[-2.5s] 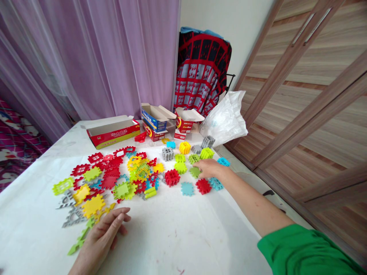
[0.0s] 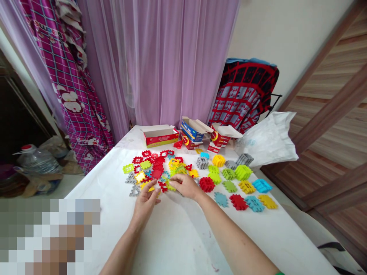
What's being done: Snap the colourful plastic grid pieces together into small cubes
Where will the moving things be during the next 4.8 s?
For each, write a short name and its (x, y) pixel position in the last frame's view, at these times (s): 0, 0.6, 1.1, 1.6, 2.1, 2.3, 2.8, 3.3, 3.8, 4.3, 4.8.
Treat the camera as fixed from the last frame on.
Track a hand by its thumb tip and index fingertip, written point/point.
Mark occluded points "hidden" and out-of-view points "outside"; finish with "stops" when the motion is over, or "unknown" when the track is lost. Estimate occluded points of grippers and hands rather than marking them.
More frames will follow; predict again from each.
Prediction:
lime green square tile: (171, 185) (169, 189) (174, 198) (228, 176) (231, 183) stops
left hand: (161, 187)/(157, 182) (165, 189)/(164, 193) (170, 194)/(168, 198) (172, 194)/(172, 193) (175, 197)/(172, 198) stops
right hand: (169, 183)/(168, 183) (178, 195)/(172, 181) (177, 203)/(171, 191) (231, 185)/(225, 171) (237, 190)/(229, 178) (237, 191)/(229, 179) (236, 192)/(229, 180) (237, 192)/(229, 180) (237, 191)/(228, 180) (242, 184)/(234, 178) (238, 188)/(227, 180)

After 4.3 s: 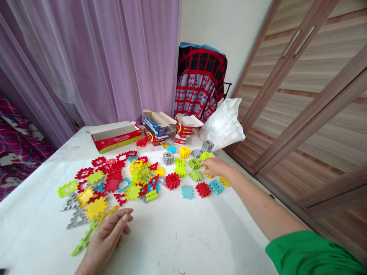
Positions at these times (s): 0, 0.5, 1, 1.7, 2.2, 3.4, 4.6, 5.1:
lime green square tile: (133, 192) (133, 192) (133, 192) (133, 192) (133, 192) (133, 192) (133, 192) (146, 196)
left hand: (130, 216)/(132, 212) (129, 215)/(132, 212) (129, 215)/(133, 212) (128, 216)/(132, 212) (127, 217)/(128, 212) (122, 219)/(125, 216) (131, 197)/(130, 197) (142, 199)/(140, 199)
right hand: (206, 173)/(199, 168) (202, 177)/(193, 171) (202, 178)/(192, 172) (205, 173)/(196, 167) (213, 176)/(209, 175) (186, 206)/(180, 204) (184, 209)/(179, 211) (177, 211)/(172, 203)

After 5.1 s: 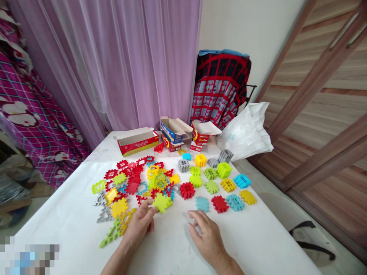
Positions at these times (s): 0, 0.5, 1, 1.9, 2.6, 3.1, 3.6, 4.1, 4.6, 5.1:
lime green square tile: (162, 202) (163, 205) (197, 178) stops
left hand: (158, 205)/(156, 204) (162, 209)/(158, 212) (156, 206)/(162, 206) (160, 205)/(161, 206) (160, 206)/(162, 205) (160, 205)/(162, 204) (160, 205)/(162, 205) (158, 206)/(159, 212) (121, 210)/(122, 201) (118, 211)/(115, 203)
right hand: (192, 223)/(187, 213) (163, 217)/(164, 202) (199, 188)/(196, 173) (200, 186)/(194, 174) (201, 185)/(195, 176) (201, 185)/(194, 175) (202, 180)/(196, 170) (179, 207)/(174, 208) (179, 210)/(174, 210) (179, 210)/(174, 210)

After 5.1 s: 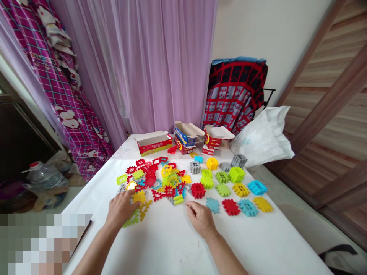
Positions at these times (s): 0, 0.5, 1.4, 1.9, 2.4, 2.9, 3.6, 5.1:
yellow square tile: (139, 198) (160, 202) (191, 199) (213, 185) (202, 172) (200, 170) (186, 176) (183, 179)
left hand: (136, 200)/(134, 193) (160, 196)/(157, 195) (176, 195)/(176, 195) (180, 190)/(184, 185) (183, 183)/(186, 176) (177, 184)/(180, 178) (164, 197)/(171, 192) (161, 197)/(167, 192)
right hand: (190, 206)/(184, 206) (187, 208)/(184, 200) (193, 208)/(194, 191) (214, 193)/(216, 180) (204, 179)/(204, 166) (202, 177)/(202, 165) (189, 183)/(187, 172) (186, 183)/(181, 176)

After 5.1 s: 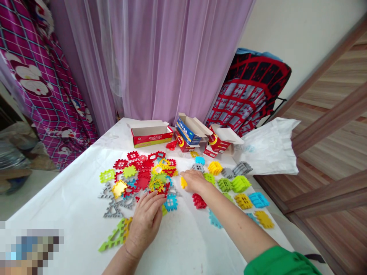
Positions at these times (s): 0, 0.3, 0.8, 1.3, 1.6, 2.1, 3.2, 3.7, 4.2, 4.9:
right hand: (187, 187)/(180, 177) (187, 187)/(180, 177) (185, 187)/(177, 172) (189, 185)/(180, 171) (187, 186)/(179, 175) (188, 185)/(179, 175) (195, 181)/(190, 179) (193, 185)/(190, 187) (193, 184)/(190, 185) (175, 216)/(169, 215)

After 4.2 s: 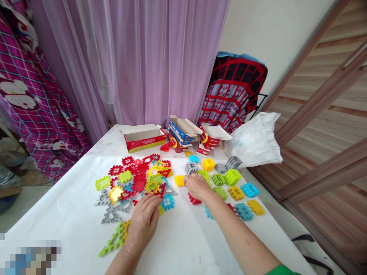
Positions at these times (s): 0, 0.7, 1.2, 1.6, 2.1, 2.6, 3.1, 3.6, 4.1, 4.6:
yellow square tile: (115, 194) (115, 194) (115, 194) (115, 194) (115, 193) (148, 193) (158, 202) (187, 172) (179, 179) (179, 180)
left hand: (157, 206)/(163, 200) (155, 210)/(163, 206) (150, 225)/(159, 221) (138, 228)/(146, 221) (118, 198)/(115, 187) (145, 193)/(153, 192) (154, 202)/(160, 198) (139, 196)/(151, 190) (135, 195)/(146, 187) (135, 195)/(146, 186)
right hand: (188, 183)/(185, 184) (172, 215)/(166, 215) (175, 214)/(168, 214) (175, 211)/(169, 211) (175, 211)/(169, 211) (175, 213)/(170, 209) (158, 213)/(154, 192) (187, 181)/(184, 168) (181, 187)/(178, 175) (181, 187)/(177, 177)

